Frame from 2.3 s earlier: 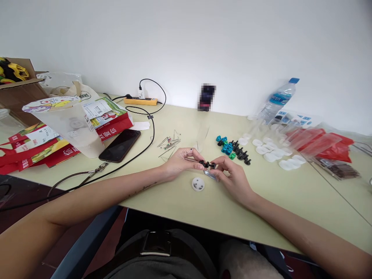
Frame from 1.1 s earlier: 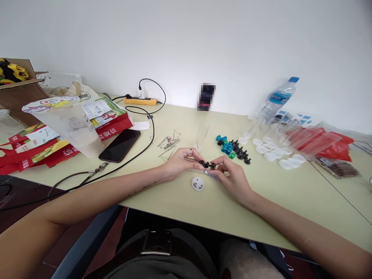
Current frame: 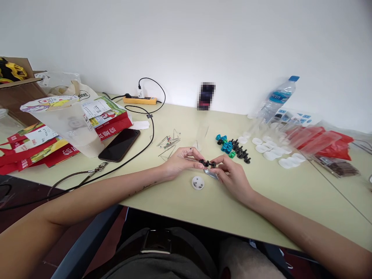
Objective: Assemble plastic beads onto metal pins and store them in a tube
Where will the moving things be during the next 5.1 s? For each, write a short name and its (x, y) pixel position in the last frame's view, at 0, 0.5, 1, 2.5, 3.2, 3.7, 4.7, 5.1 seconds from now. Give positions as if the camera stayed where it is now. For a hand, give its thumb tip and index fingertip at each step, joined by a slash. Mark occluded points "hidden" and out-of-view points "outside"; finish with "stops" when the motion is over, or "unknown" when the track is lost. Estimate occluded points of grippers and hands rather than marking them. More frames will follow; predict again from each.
left hand: (232, 172)/(229, 165) (232, 172)/(228, 165) (231, 168)/(230, 164) (231, 164)/(232, 165) stops
right hand: (240, 171)/(241, 171) (239, 172)/(241, 172) (239, 172)/(241, 170) (240, 170)/(239, 172) (240, 170)/(240, 173) (239, 170)/(239, 171) (246, 165)/(239, 163) (242, 167)/(238, 167)

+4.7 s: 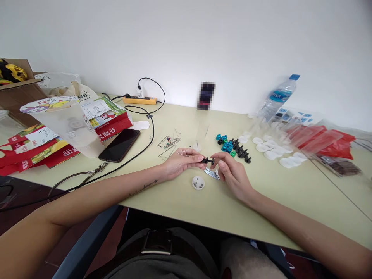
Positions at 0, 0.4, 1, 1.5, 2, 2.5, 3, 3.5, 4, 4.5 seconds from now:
right hand: (246, 165)/(239, 163) (243, 166)/(239, 167) (239, 169)/(240, 168) (245, 165)/(238, 166) (249, 164)/(239, 166) (251, 164)/(239, 163) (249, 164)/(238, 165) (240, 168)/(239, 169) (246, 165)/(238, 164) (247, 164)/(238, 160)

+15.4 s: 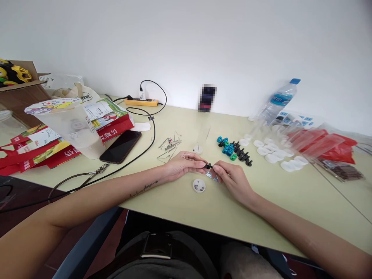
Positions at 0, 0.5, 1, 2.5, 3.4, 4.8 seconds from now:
right hand: (242, 170)/(241, 180) (242, 170)/(241, 176) (241, 171)/(241, 170) (246, 166)/(241, 172) (241, 170)/(240, 168) (249, 167)/(242, 178)

